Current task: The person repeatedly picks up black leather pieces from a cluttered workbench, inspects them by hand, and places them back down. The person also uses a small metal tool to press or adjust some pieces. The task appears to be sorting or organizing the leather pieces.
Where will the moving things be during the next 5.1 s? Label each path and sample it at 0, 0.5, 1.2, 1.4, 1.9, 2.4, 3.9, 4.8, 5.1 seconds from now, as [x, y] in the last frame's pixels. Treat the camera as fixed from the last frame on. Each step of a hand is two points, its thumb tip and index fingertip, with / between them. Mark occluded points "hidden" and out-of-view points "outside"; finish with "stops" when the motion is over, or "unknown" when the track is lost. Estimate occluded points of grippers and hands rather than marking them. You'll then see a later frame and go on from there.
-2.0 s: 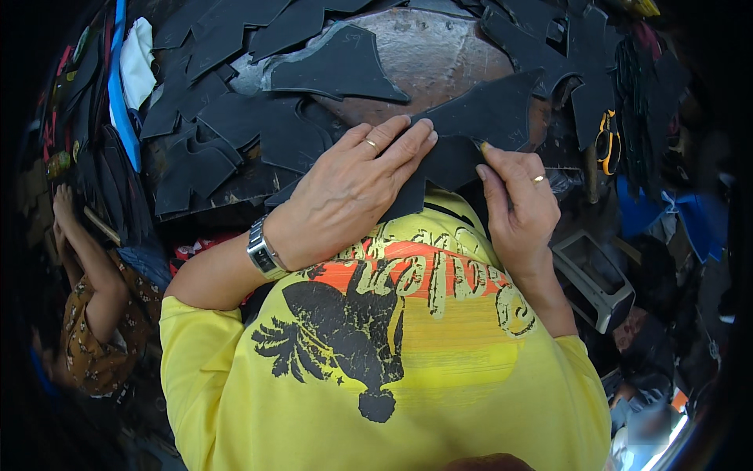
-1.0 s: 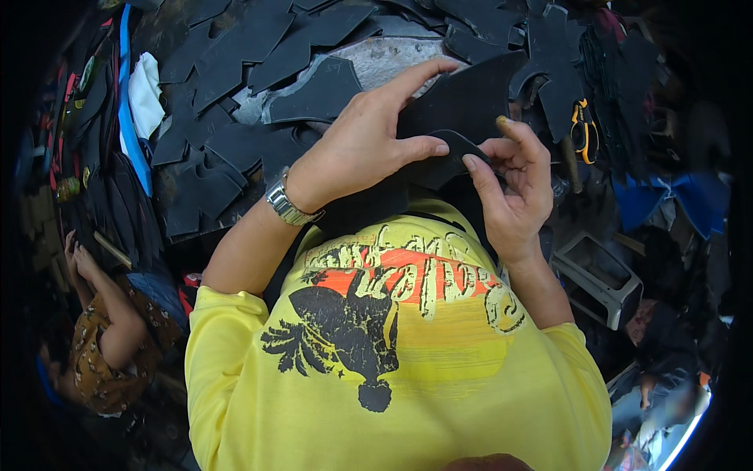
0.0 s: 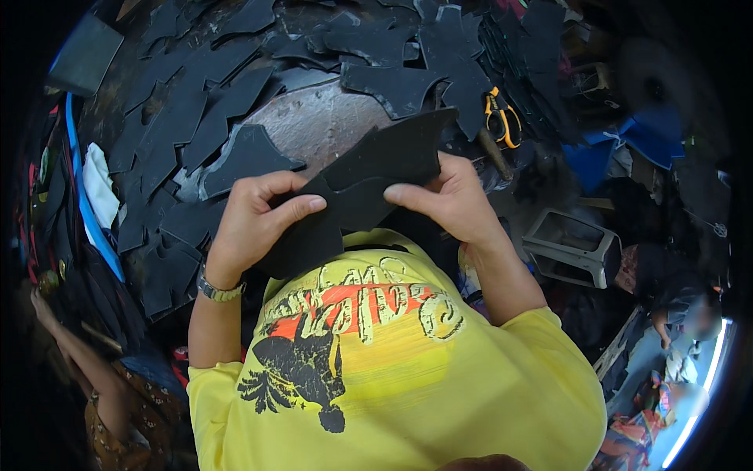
joined black leather shoe upper: [359, 188] [402, 193] [541, 48] stops
pointed black leather panel: [247, 161] [247, 161] [247, 161] [248, 163] [260, 157] [290, 180] [286, 153] [281, 149] [281, 148]
pointed black leather panel: [391, 86] [391, 86] [391, 86] [391, 86] [386, 85] [367, 112] [365, 125] hidden hidden
left hand: [322, 203]/[317, 197] [343, 186]/[350, 170] [237, 200]/[231, 176] [234, 200]/[228, 177] [246, 187]/[235, 160] [255, 184]/[272, 169] [137, 74]/[128, 71] [316, 172]/[308, 151] [319, 167]/[310, 146]
right hand: [388, 193]/[383, 166] [431, 194]/[425, 171] [545, 92]/[540, 87] [545, 91]/[538, 94] [420, 107]/[422, 87] [388, 122]/[366, 88] [372, 134]/[367, 101] [350, 119]/[338, 99] [348, 112]/[340, 95]

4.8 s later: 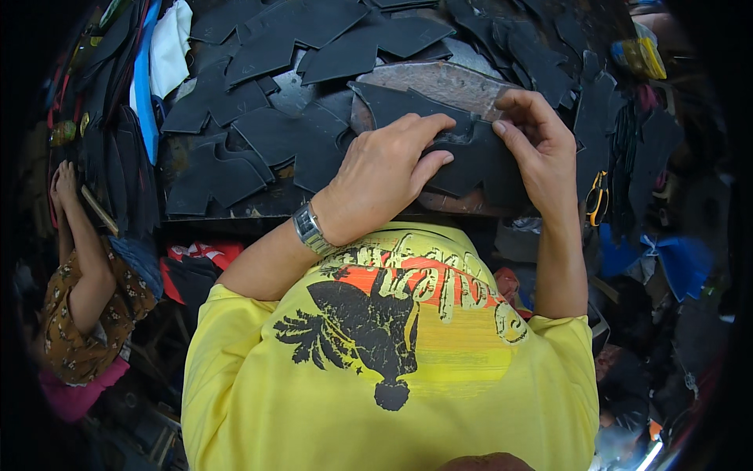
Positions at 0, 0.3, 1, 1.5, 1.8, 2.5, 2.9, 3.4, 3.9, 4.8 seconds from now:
pointed black leather panel: [412, 110] [410, 107] [411, 107] [411, 120] [411, 122] [412, 125] [408, 117] [418, 125] [410, 120] [385, 171]
pointed black leather panel: hidden hidden [532, 130] [532, 130] [532, 130] [532, 130] [532, 130] [532, 130] [532, 130] [499, 152]
forked black leather piece: [476, 168] [476, 163] [464, 160] [458, 161] [455, 160] [455, 164] [443, 175] [442, 163] [442, 163] [430, 213]
left hand: [444, 156]/[447, 132] [447, 152]/[447, 126] [444, 143]/[444, 126] [426, 184]/[430, 169] [428, 178]/[428, 163] [424, 194]/[431, 181] [426, 182]/[439, 155] [393, 160]/[404, 135] [400, 217]/[420, 159] [423, 185]/[415, 170]
right hand: [498, 126]/[497, 102] [494, 117]/[496, 96] [484, 126]/[478, 114] [481, 134]/[479, 119] [475, 136]/[481, 118] [472, 140]/[478, 122] [449, 176]/[449, 151] [446, 183]/[444, 152] [460, 188]/[459, 159] [503, 123]/[503, 103]

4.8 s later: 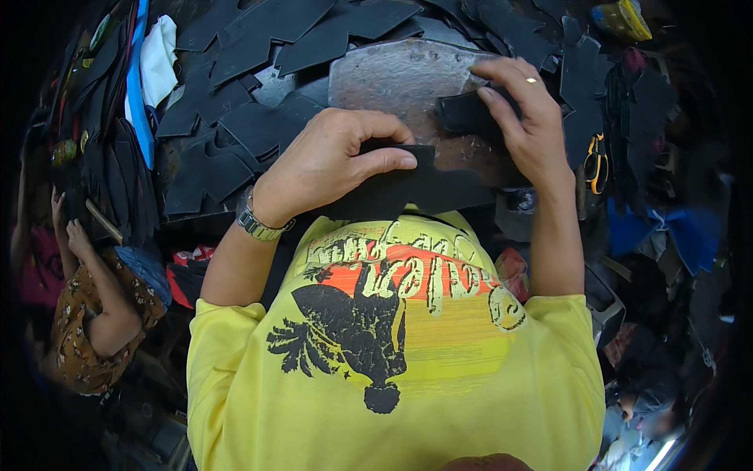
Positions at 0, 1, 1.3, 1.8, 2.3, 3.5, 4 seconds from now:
pointed black leather panel: [476, 115] [495, 100] [493, 98] [489, 99] [506, 102] [516, 90] [508, 111]
forked black leather piece: [418, 188] [437, 144] [436, 142] [439, 147] [423, 157] [434, 177] [430, 187]
left hand: [407, 161]/[399, 147] [417, 123]/[423, 106] [413, 125]/[422, 109] [405, 148]/[441, 123] [450, 129]/[482, 98] [451, 146]/[491, 102] [462, 152]/[490, 91]
right hand: [483, 91]/[480, 70] [475, 136]/[485, 139] [473, 136]/[483, 140] [474, 135]/[485, 133] [480, 150]/[496, 149] [485, 156]/[488, 171] [488, 149]/[483, 142]

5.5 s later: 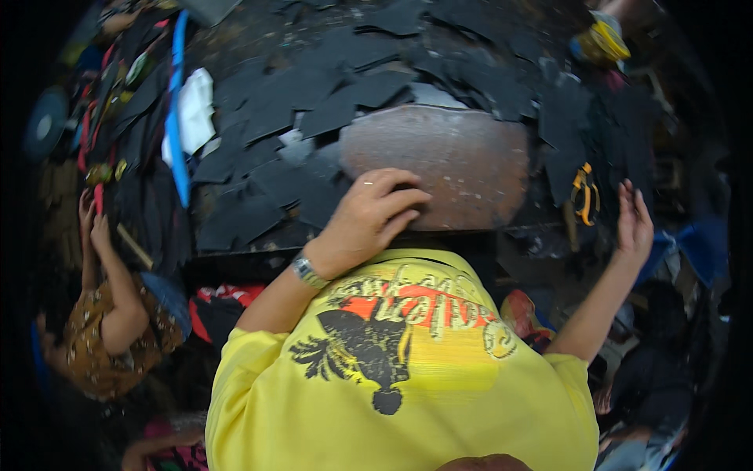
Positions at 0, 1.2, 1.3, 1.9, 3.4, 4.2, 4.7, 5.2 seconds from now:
pointed black leather panel: [627, 118] [634, 134] [634, 134] hidden hidden hidden hidden hidden
wing-shaped black leather piece: hidden hidden hidden hidden [237, 49] [419, 175] [451, 157] [442, 161]
left hand: [409, 215]/[422, 198] [414, 215]/[425, 201] [415, 215]/[426, 201] [245, 88]/[235, 64] [221, 60]/[206, 49] [398, 195]/[373, 132] [263, 221]/[240, 188] [248, 233]/[215, 194]
right hand: [636, 196]/[632, 188] [536, 186]/[540, 168] [501, 190]/[504, 168] [475, 151]/[472, 138] [310, 59]/[315, 37] [439, 166]/[430, 129] [466, 168]/[477, 126] [455, 176]/[471, 123]

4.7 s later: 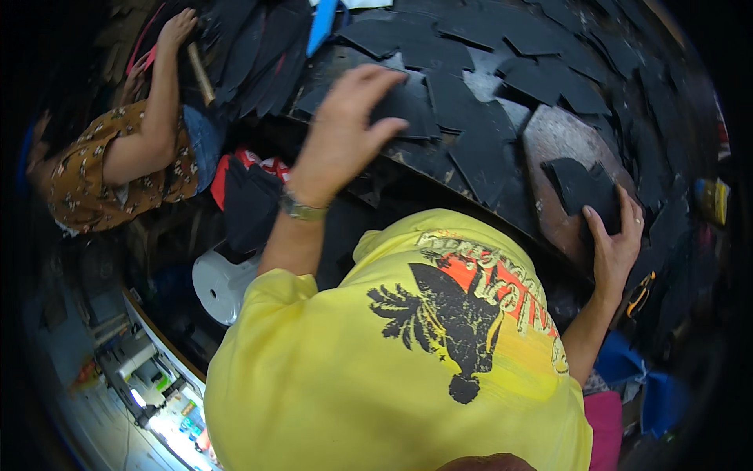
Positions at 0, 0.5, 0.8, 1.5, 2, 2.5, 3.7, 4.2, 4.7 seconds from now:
wing-shaped black leather piece: [585, 191] [582, 191] [584, 196] [581, 199] [566, 196] [563, 202] [573, 127] [611, 213] [605, 208]
stack of black leather panels: hidden hidden hidden outside outside outside [527, 79] [567, 207] [569, 199]
left hand: [397, 123]/[399, 76] [359, 123]/[349, 62] [352, 116]/[348, 59] [534, 186]/[563, 158] [544, 21]/[542, 5] outside [502, 85]/[505, 34] [564, 213]/[576, 178] [575, 55]/[579, 35]
right hand: [590, 210]/[619, 185] [582, 211]/[622, 183] [587, 216]/[612, 196] [593, 223]/[610, 195] [581, 222]/[598, 188] [577, 224]/[586, 195] [590, 142]/[594, 114] [624, 230]/[634, 211] [619, 226]/[630, 210]

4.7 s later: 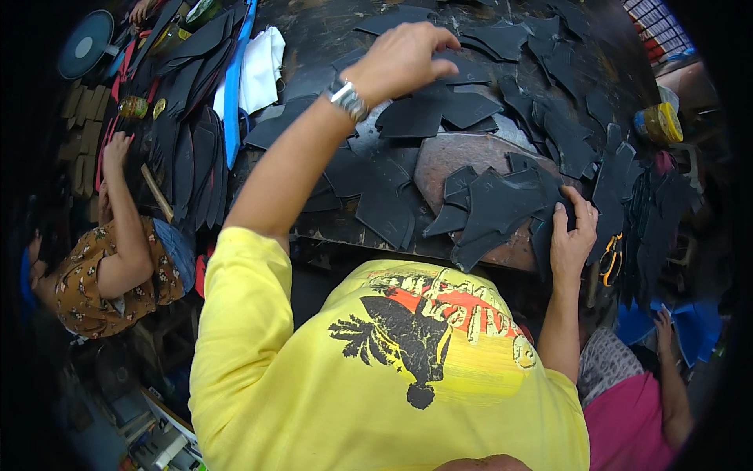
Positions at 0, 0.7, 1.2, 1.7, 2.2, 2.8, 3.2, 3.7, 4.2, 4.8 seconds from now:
wing-shaped black leather piece: [539, 198] [543, 199] [543, 197] [543, 197] [542, 197] [550, 203] [568, 179] [534, 179] [449, 117] [449, 144]
notched black leather piece: [394, 21] [421, 50] [432, 20] [391, 14] [376, 19] [353, 28] [353, 28] hidden hidden hidden
left hand: [451, 68]/[450, 45] [429, 76]/[430, 29] [413, 9]/[415, 8] outside [396, 30]/[375, 9] [441, 88]/[438, 57] [468, 205]/[479, 164] [507, 159]/[519, 108] [409, 116]/[414, 99] [399, 146]/[418, 123]

